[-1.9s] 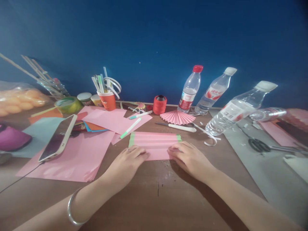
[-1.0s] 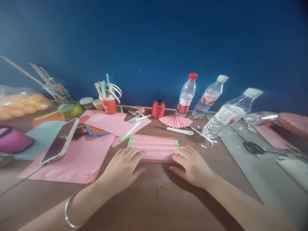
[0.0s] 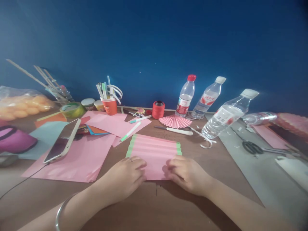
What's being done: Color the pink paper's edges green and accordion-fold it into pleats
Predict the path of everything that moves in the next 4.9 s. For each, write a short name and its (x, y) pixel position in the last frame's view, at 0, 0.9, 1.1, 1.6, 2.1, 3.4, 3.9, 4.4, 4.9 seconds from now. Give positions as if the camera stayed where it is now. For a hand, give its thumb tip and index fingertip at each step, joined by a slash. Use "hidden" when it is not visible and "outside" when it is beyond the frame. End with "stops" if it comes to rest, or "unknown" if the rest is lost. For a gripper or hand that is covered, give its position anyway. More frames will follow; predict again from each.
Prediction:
pleated pink paper with green edges: (154, 157) (156, 155) (150, 153) (144, 118) (143, 134) (153, 157) (164, 155) (161, 146) (165, 170)
left hand: (145, 173)/(143, 180) (139, 172)/(141, 177) (132, 153)/(132, 154) (96, 89)/(90, 70) (129, 120)/(131, 104) (147, 138)/(144, 145) (142, 125)/(135, 132) (146, 123)/(147, 126) (151, 131)/(152, 139)
right hand: (169, 173)/(171, 178) (187, 143)/(173, 151) (182, 154)/(175, 146) (208, 107)/(201, 94) (189, 111)/(187, 103) (167, 141)/(166, 147) (174, 133)/(173, 140) (171, 129)/(165, 131) (168, 127)/(169, 136)

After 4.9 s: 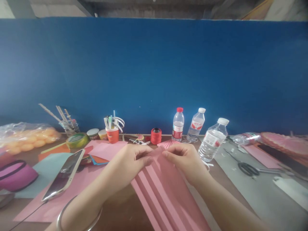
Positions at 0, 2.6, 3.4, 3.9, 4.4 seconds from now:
pleated pink paper with green edges: (166, 192) (146, 153) (149, 155) (149, 150) (148, 147)
left hand: (153, 157)/(154, 164) (126, 140)/(122, 129) (126, 134)/(124, 133) (125, 129)/(124, 131) (125, 130)/(126, 132)
right hand: (165, 153)/(167, 161) (175, 145)/(172, 136) (179, 139)/(176, 142) (193, 144)/(181, 137) (171, 160)/(169, 136)

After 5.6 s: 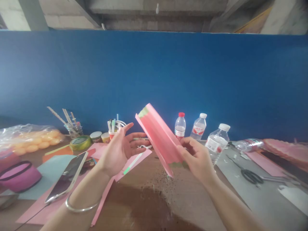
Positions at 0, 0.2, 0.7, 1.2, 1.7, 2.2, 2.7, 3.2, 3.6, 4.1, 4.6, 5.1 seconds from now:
pleated pink paper with green edges: (161, 139) (164, 143) (169, 148) (160, 139) (152, 165) (153, 178) (152, 178) (153, 178) stops
left hand: (127, 127)/(138, 126) (162, 153)/(156, 137) (162, 153)/(159, 145) (149, 145)/(148, 140) (142, 159)/(143, 156) (151, 201)/(153, 171) (147, 192)/(150, 179) (146, 184)/(146, 185) (147, 188)/(149, 186) (145, 186)/(149, 187) (145, 184)/(146, 188) (144, 184)/(147, 188)
right hand: (179, 147)/(178, 149) (171, 149)/(170, 151) (175, 158)/(168, 150) (177, 151)/(171, 147) (174, 159)/(172, 146) (166, 210)/(157, 175) (161, 195)/(160, 178) (164, 190)/(160, 182) (164, 190)/(161, 183) (161, 187)/(160, 186) (162, 184)/(164, 185) (165, 184)/(165, 188)

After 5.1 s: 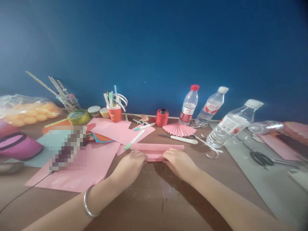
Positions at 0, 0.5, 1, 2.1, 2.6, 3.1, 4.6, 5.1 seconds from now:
left hand: (144, 159)/(147, 163) (144, 159)/(145, 164) (146, 161)/(147, 165) (145, 164)/(148, 169) (143, 162)/(149, 166) (146, 163)/(151, 166) unknown
right hand: (166, 160)/(166, 163) (175, 160)/(177, 162) (175, 159)/(176, 163) (165, 163)/(167, 165) (166, 160)/(166, 161) unknown

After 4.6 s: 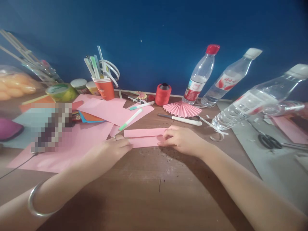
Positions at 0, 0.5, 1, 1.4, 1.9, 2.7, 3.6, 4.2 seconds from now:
pleated pink paper with green edges: (146, 138) (146, 138) (146, 137) (150, 137) (153, 135) (148, 136) (153, 137) (154, 136)
right hand: (169, 143)/(160, 147) (169, 143)/(161, 148) (166, 144)/(160, 147) (175, 143)/(170, 148) (173, 144)/(172, 143) (166, 147)/(161, 146) (181, 144)/(181, 143) (177, 144)/(179, 144)

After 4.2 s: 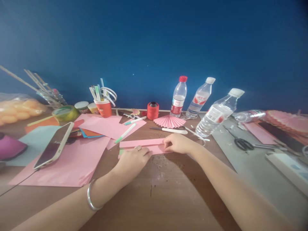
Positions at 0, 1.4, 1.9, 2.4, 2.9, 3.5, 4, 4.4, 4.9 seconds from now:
pleated pink paper with green edges: (146, 146) (144, 147) (145, 148) (145, 147) (146, 147) (146, 147) (144, 148) (146, 147) (147, 166)
left hand: (141, 157)/(150, 154) (143, 156)/(151, 153) (144, 157)/(152, 153) (146, 159)/(159, 152) (147, 159)/(158, 153) (127, 164)/(134, 158) (127, 158)/(130, 158) (143, 154)/(143, 155) (141, 153)/(143, 157)
right hand: (167, 152)/(168, 152) (165, 153)/(167, 152) (165, 153)/(168, 152) (165, 154)/(168, 153) (170, 155)/(172, 152) (173, 154)/(175, 153) (159, 157)/(159, 158) (159, 154)/(156, 154) (158, 156)/(157, 158)

